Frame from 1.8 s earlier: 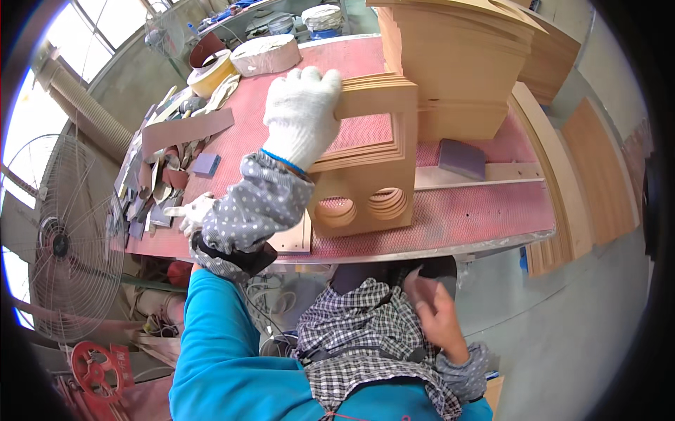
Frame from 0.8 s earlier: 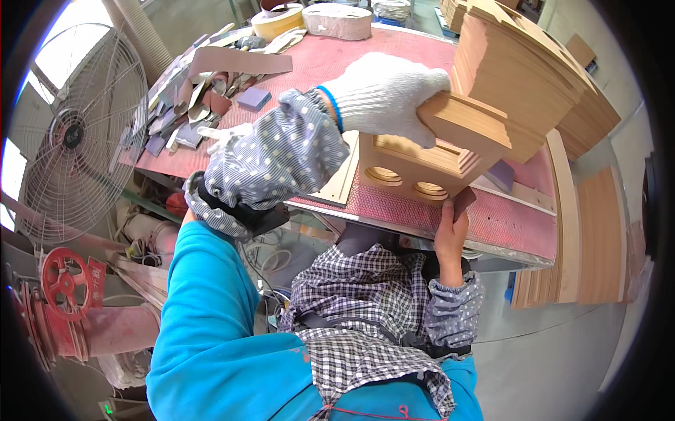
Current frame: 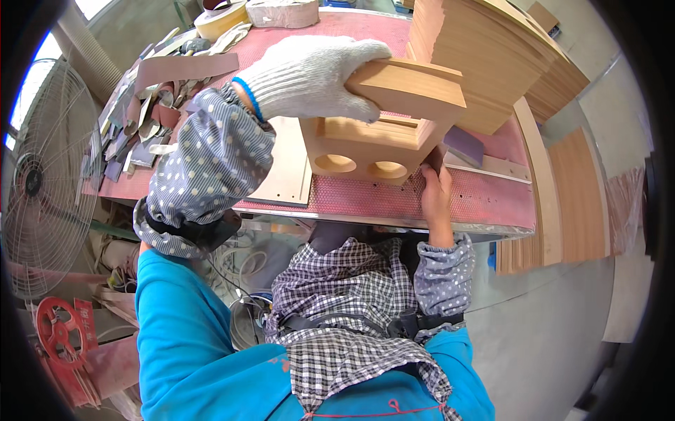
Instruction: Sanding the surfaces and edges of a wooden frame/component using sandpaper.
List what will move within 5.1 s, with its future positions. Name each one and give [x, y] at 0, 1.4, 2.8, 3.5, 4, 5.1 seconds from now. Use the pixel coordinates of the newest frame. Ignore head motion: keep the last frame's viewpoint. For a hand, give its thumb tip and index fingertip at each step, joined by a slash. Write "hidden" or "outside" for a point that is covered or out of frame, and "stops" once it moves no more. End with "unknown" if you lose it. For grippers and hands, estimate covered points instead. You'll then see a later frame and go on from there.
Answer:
small stack of wooden panels with cutouts: [374, 137] [430, 130] [374, 129] [401, 95] stops
sandpaper sheet with printed white backing: [433, 161] [448, 188] [443, 181] [391, 125] [382, 123] [385, 124]
left hand: [367, 110]/[377, 54] [389, 111]/[380, 77] [359, 95]/[349, 50] [373, 89]/[359, 43] [368, 88]/[355, 41] [360, 88]/[347, 44]
right hand: [426, 162]/[422, 143] [451, 174]/[457, 160] [426, 211]/[440, 184] [374, 154]/[369, 128] [363, 150]/[356, 122] [344, 139]/[343, 131]

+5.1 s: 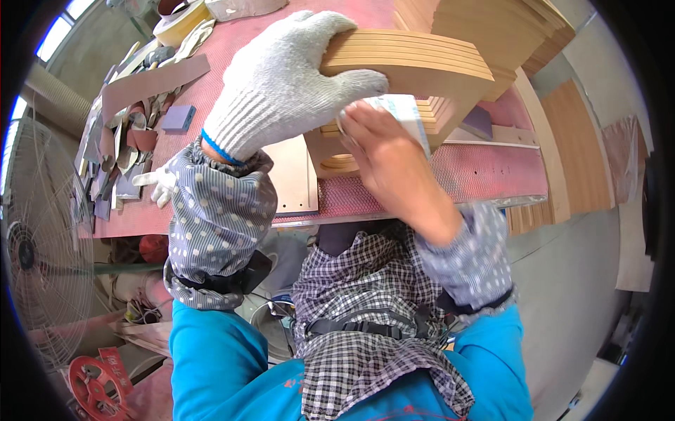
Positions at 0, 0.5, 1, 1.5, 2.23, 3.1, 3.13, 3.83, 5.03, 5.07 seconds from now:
small stack of wooden panels with cutouts: [417, 86] [421, 82] [409, 82] [411, 82] [420, 88] [420, 107] [418, 107] [416, 83] stops
sandpaper sheet with printed white backing: [394, 116] [400, 113] [386, 133] [385, 119] [412, 114] [373, 126] [370, 127] [415, 106] [386, 123] [388, 124]
left hand: [366, 80]/[341, 28] [377, 78]/[352, 26] [352, 77]/[332, 25] [378, 81]/[346, 29] [372, 85]/[351, 30] [384, 86]/[351, 31] [382, 86]/[349, 32] [378, 85]/[350, 30] [364, 84]/[339, 29] [367, 85]/[342, 29]
right hand: [350, 138]/[347, 128] [353, 160]/[358, 122] [384, 211]/[392, 160] [376, 165]/[369, 135] [388, 143]/[376, 112] [346, 150]/[337, 129] [351, 148]/[343, 128] [368, 120]/[374, 121] [398, 204]/[391, 145] [403, 207]/[398, 148]

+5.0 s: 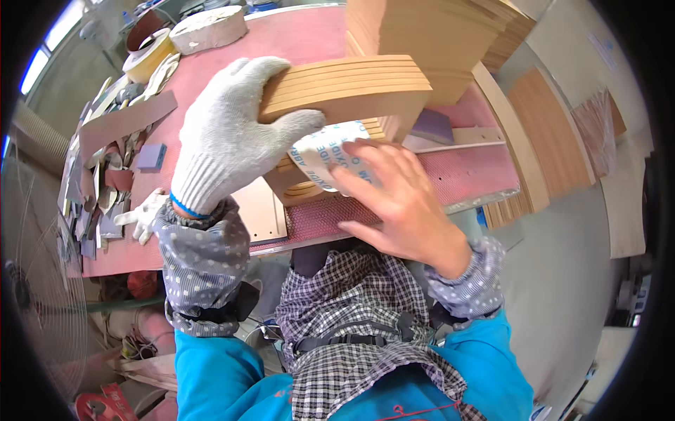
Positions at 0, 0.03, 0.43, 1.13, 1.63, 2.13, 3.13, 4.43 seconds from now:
small stack of wooden panels with cutouts: [353, 108] [352, 109] [349, 113] [354, 112] [352, 115] [351, 111] [351, 113] [362, 128]
sandpaper sheet with printed white backing: [327, 153] [328, 154] [340, 162] [340, 162] [316, 185] [318, 187] [302, 181] [293, 182]
large purple sanding sponge: [432, 126] [432, 126] [431, 128] [436, 199] [321, 165] [335, 167] [325, 169] [314, 176]
left hand: [304, 119]/[277, 69] [307, 119]/[279, 68] [310, 120]/[283, 70] [313, 117]/[283, 71] [317, 122]/[287, 75] [318, 116]/[286, 72] [313, 119]/[284, 71] [323, 116]/[279, 74]
right hand: [355, 223]/[336, 171] [360, 225]/[343, 173] [427, 138]/[435, 110] [449, 218]/[452, 181] [328, 184]/[340, 141] [368, 213]/[340, 158] [344, 186]/[330, 161] [315, 179]/[300, 146]

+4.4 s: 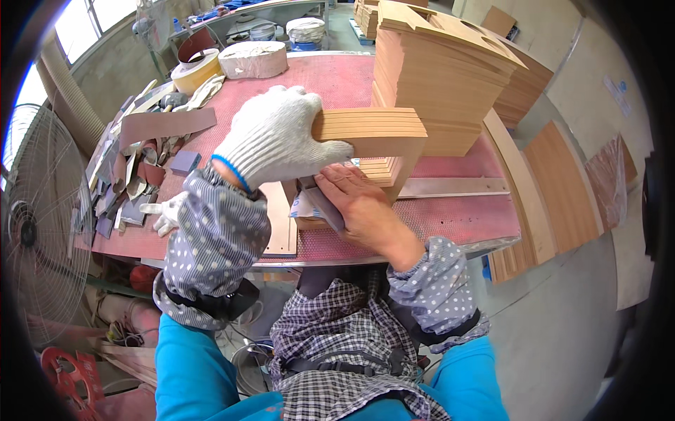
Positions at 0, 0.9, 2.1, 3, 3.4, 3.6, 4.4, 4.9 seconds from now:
small stack of wooden panels with cutouts: [369, 163] [373, 166] [384, 143] [388, 145] [386, 138] [395, 140] [380, 141] [381, 144]
sandpaper sheet with printed white backing: [306, 204] [300, 222] [317, 216] [335, 215] [343, 221] [347, 224] [309, 197] [312, 208]
large purple sanding sponge: [325, 202] [321, 220] [338, 202] [351, 204] [352, 205] [360, 192] [337, 193] [339, 202]
left hand: [338, 149]/[306, 110] [346, 161]/[319, 118] [352, 151]/[318, 112] [361, 152]/[325, 122] [359, 154]/[327, 121] [361, 156]/[331, 123] [353, 151]/[315, 117] [354, 151]/[316, 118]
right hand: [326, 206]/[316, 175] [339, 234]/[315, 198] [342, 233]/[339, 189] [353, 219]/[359, 175] [346, 220]/[343, 180] [361, 227]/[345, 196] [321, 209]/[336, 174] [328, 228]/[331, 177]

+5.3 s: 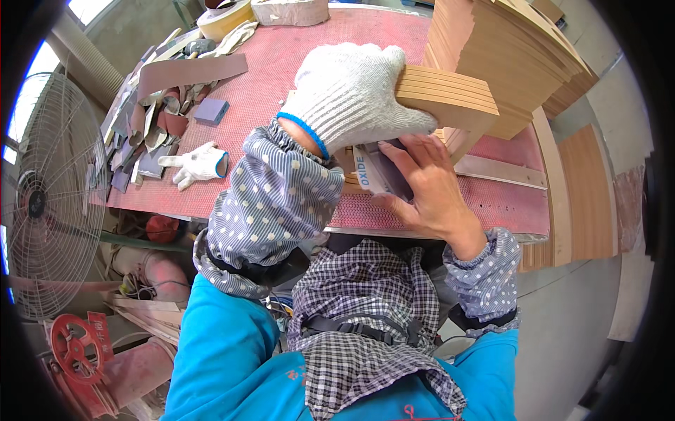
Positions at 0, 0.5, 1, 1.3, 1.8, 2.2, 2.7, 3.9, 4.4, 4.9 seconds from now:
small stack of wooden panels with cutouts: [449, 118] [451, 118] [449, 118] [445, 121] [443, 138] [427, 143] [429, 139] [432, 140] [427, 136] [431, 127]
sandpaper sheet with printed white backing: [367, 171] [366, 172] [361, 172] [362, 164] [353, 174] [340, 177] [339, 166] [335, 176] [337, 162] [353, 166]
large purple sanding sponge: [394, 168] [395, 161] [389, 168] [384, 162] [374, 170] [395, 149] [398, 144] [398, 140] [396, 134] [403, 147]
left hand: [419, 122]/[383, 77] [420, 119]/[382, 78] [419, 119]/[383, 77] [419, 121]/[384, 73] [421, 128]/[383, 80] [380, 116]/[354, 74] [424, 120]/[388, 72] [418, 112]/[379, 70] [413, 112]/[379, 69] [415, 118]/[378, 74]
right hand: [378, 200]/[390, 145] [387, 173]/[394, 135] [367, 196]/[395, 140] [387, 176]/[387, 141] [361, 177]/[365, 157] [352, 178]/[355, 146] [352, 181]/[354, 151] [356, 182]/[353, 154] [355, 176]/[357, 146] [375, 193]/[378, 159]

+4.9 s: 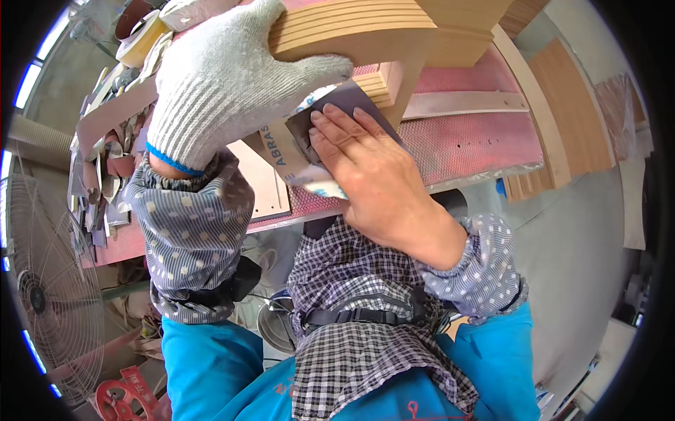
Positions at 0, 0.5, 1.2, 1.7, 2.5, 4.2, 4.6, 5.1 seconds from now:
small stack of wooden panels with cutouts: [364, 76] [368, 58] [370, 63] [367, 57] [363, 58] [365, 82] stops
sandpaper sheet with printed white backing: [287, 153] [312, 118] [313, 122] [306, 125] [295, 131] [274, 151] [280, 162] [281, 156]
large purple sanding sponge: [340, 111] [387, 99] [387, 93] [382, 90] [366, 95] [347, 103] [349, 104] [343, 98]
left hand: [338, 73]/[277, 37] [329, 77]/[283, 41] [335, 83]/[282, 46] [324, 76]/[281, 37] [332, 75]/[284, 39] [348, 71]/[283, 35] [343, 74]/[283, 38] [330, 67]/[285, 22]
right hand: [322, 175]/[314, 134] [321, 137]/[325, 99] [325, 128]/[324, 111] [324, 133]/[323, 108] [321, 134]/[313, 118] [300, 158]/[281, 133] [311, 159]/[296, 131] [313, 153]/[293, 128]

